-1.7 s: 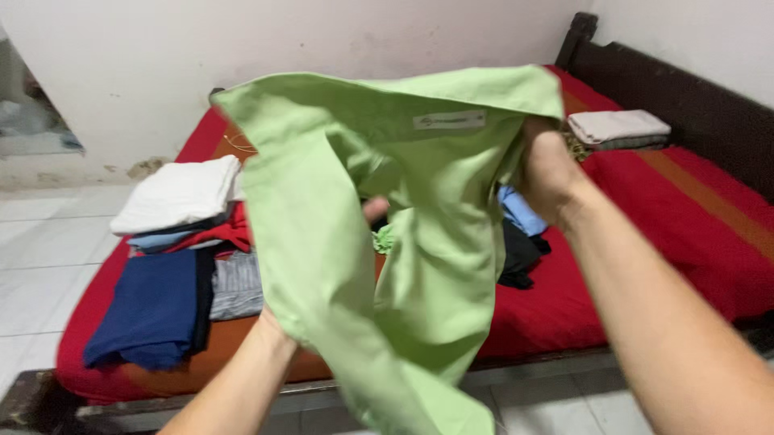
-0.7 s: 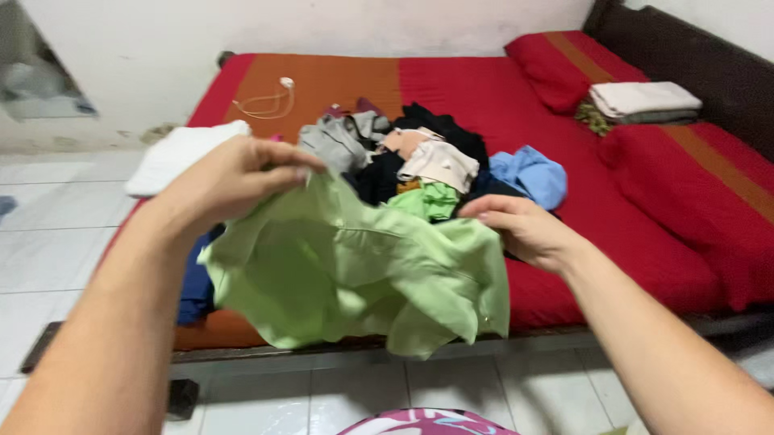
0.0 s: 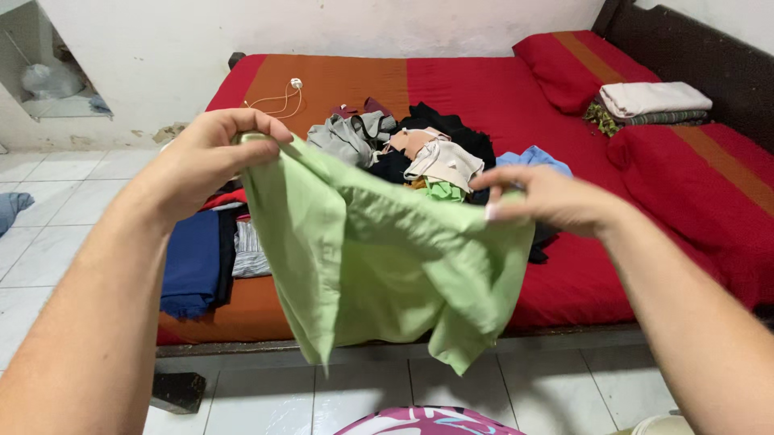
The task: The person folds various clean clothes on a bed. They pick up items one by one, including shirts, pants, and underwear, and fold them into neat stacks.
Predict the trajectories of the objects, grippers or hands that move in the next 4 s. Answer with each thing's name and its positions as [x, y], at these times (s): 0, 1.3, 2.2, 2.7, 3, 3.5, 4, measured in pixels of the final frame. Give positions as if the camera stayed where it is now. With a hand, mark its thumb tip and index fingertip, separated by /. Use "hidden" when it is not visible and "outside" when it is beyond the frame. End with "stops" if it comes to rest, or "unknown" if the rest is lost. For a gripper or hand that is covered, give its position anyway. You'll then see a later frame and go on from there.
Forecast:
light green collared shirt: [387, 254] [393, 222] [380, 280] [413, 232] [401, 231] [372, 190] [406, 192]
left hand: [282, 146]/[292, 139] [294, 143]/[294, 121] [294, 126]/[309, 122] [316, 189]/[335, 174] [301, 169]/[320, 144] [286, 68]/[296, 46] [368, 56]/[389, 35]
right hand: [498, 215]/[485, 195] [467, 119]/[440, 127] [475, 235]/[483, 268] [514, 105]/[472, 136] [476, 121]/[461, 128] [505, 162]/[497, 158] [481, 54]/[450, 73]

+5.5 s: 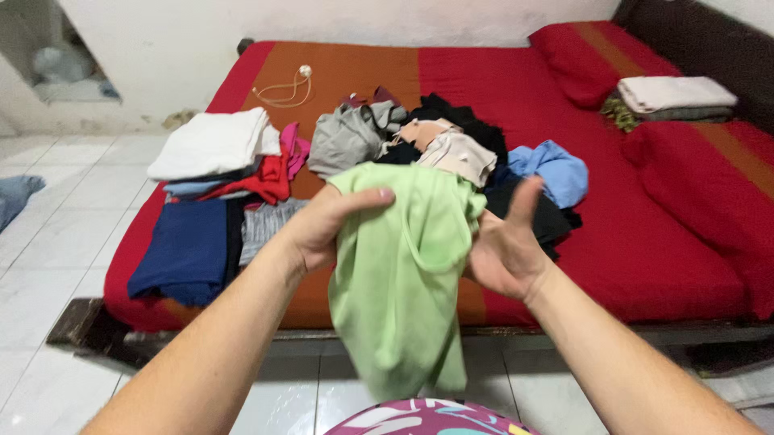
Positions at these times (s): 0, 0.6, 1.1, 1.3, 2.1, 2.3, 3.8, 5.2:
light green collared shirt: [402, 266] [317, 276] [177, 239] [160, 211] [166, 93] outside [207, 140] [207, 140]
black padded bra: [398, 153] [398, 153] [398, 153] [398, 153] [398, 153] [398, 153] [398, 153] [316, 166]
left hand: [388, 197]/[405, 186] [229, 208]/[237, 205] [131, 205]/[178, 208] [130, 175]/[161, 179] [131, 50]/[147, 50] outside [211, 153]/[221, 156] [293, 108]/[306, 118]
right hand: [535, 181]/[428, 188] [314, 217]/[303, 212] [182, 184]/[178, 187] [165, 136]/[158, 150] [174, 51]/[175, 59] outside [281, 173]/[281, 175] [318, 94]/[301, 75]

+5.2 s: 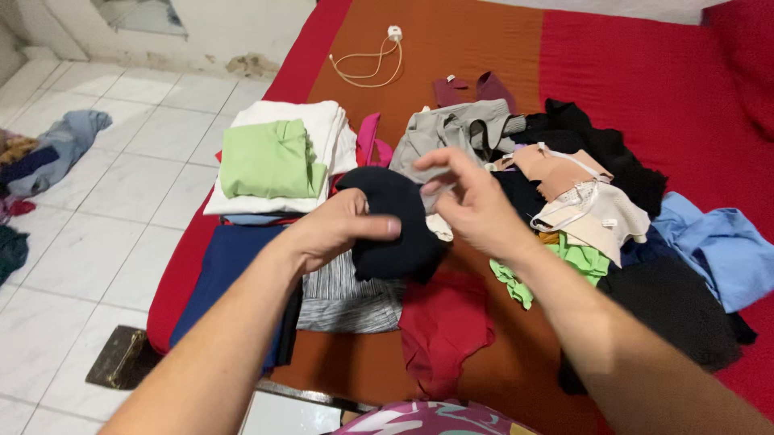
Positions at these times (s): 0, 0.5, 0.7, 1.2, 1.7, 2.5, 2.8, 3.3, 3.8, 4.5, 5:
black padded bra: [391, 224] [392, 214] [384, 205] [416, 227] [391, 290] [394, 193] [366, 171] [385, 164] [376, 147] [384, 188] [373, 176]
gray and cream clothes bunch: [450, 135] [450, 135] [450, 135] [450, 135] [450, 135] [450, 135] [439, 136] [447, 143] [587, 84] [589, 140] [589, 140]
peach bra: [556, 169] [556, 169] [556, 169] [556, 169] [556, 169] [556, 169] [556, 169] [556, 169] [556, 169] [556, 169] [548, 128]
left hand: [395, 229]/[407, 225] [373, 201]/[398, 165] [378, 167]/[383, 122] [372, 305]/[400, 250] [364, 293]/[382, 272] [383, 180]/[395, 169] [365, 165]/[371, 166] [383, 157]/[387, 161] [375, 145]/[376, 145] [376, 190]/[356, 158] [382, 182]/[387, 176]
right hand: [436, 199]/[413, 163] [413, 168]/[404, 147] [433, 161]/[405, 151] [423, 201]/[424, 179] [382, 261]/[374, 240] [400, 180]/[393, 178] [447, 170]/[443, 194] [454, 143]/[447, 145] [631, 45]/[617, 41] [546, 181]/[551, 177] [571, 120]/[568, 122]

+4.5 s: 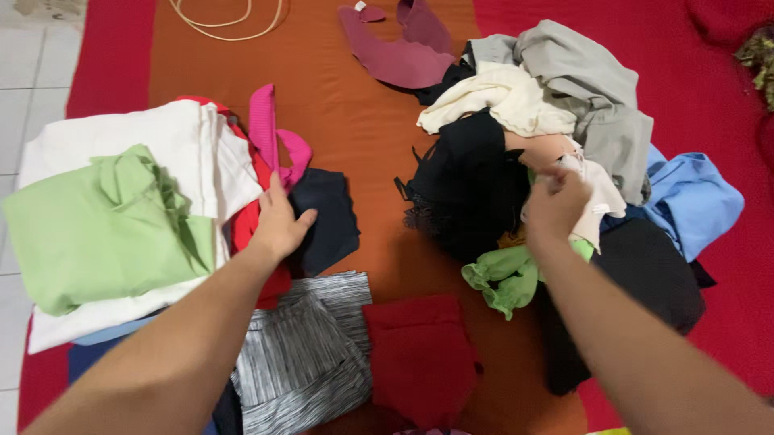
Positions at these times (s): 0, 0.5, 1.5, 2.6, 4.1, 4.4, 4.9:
black padded bra: [324, 220] [311, 253] stops
peach bra: [541, 150] [560, 138] [434, 407] outside [304, 188] [323, 184] [306, 177]
left hand: [312, 217]/[272, 175] [326, 244]/[329, 222] outside/[431, 375] [455, 423]/[439, 333] [277, 178]/[251, 142] [317, 219]/[311, 171] [327, 195]/[329, 157]
right hand: [538, 183]/[543, 176] [604, 137]/[594, 132] outside/[508, 360] outside/[389, 388] [424, 258]/[416, 257] [410, 221]/[404, 221] [388, 111]/[383, 107]

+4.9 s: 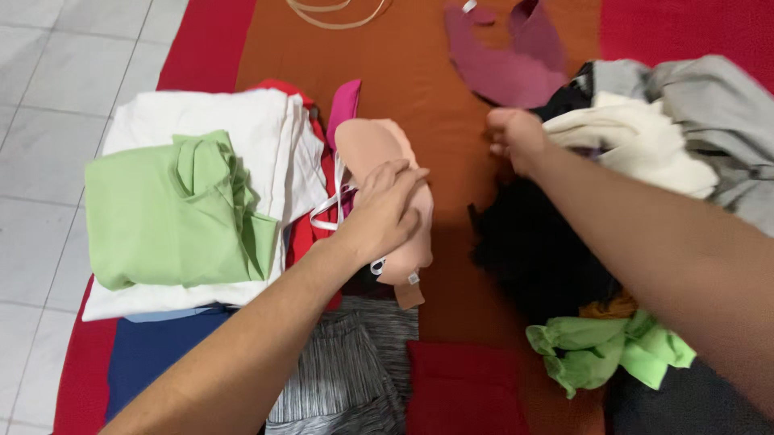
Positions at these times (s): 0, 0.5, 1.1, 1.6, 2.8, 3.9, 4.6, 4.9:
peach bra: [389, 187] [397, 180] [412, 264] stops
maroon bra: [508, 63] [510, 44] [542, 402] outside [343, 262] [336, 275] stops
black pants: [689, 405] [689, 405] [689, 405] [689, 405] [689, 405] [689, 405] outside outside
left hand: [411, 214]/[422, 171] [406, 185]/[421, 147] [430, 332]/[416, 220] outside [338, 331]/[309, 282] outside outside outside
right hand: [488, 119]/[483, 114] [554, 38]/[545, 38] [769, 361]/outside outside outside outside outside outside

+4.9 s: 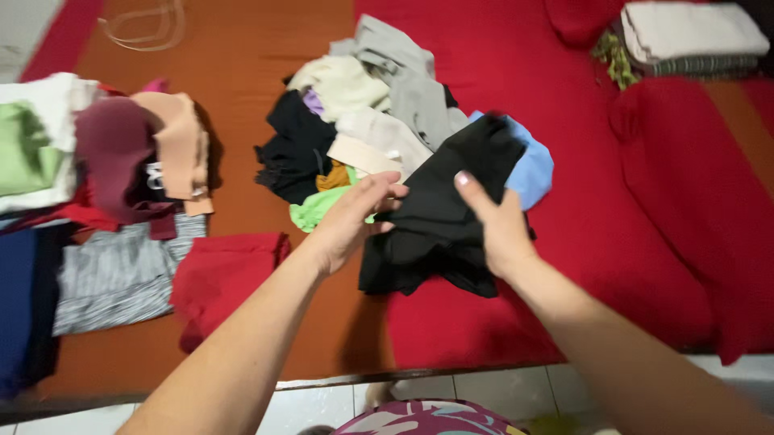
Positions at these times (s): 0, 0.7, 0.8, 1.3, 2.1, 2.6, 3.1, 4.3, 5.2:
black pants: [453, 193] outside outside outside outside outside outside outside outside
left hand: [391, 184]/[402, 175] outside outside unknown

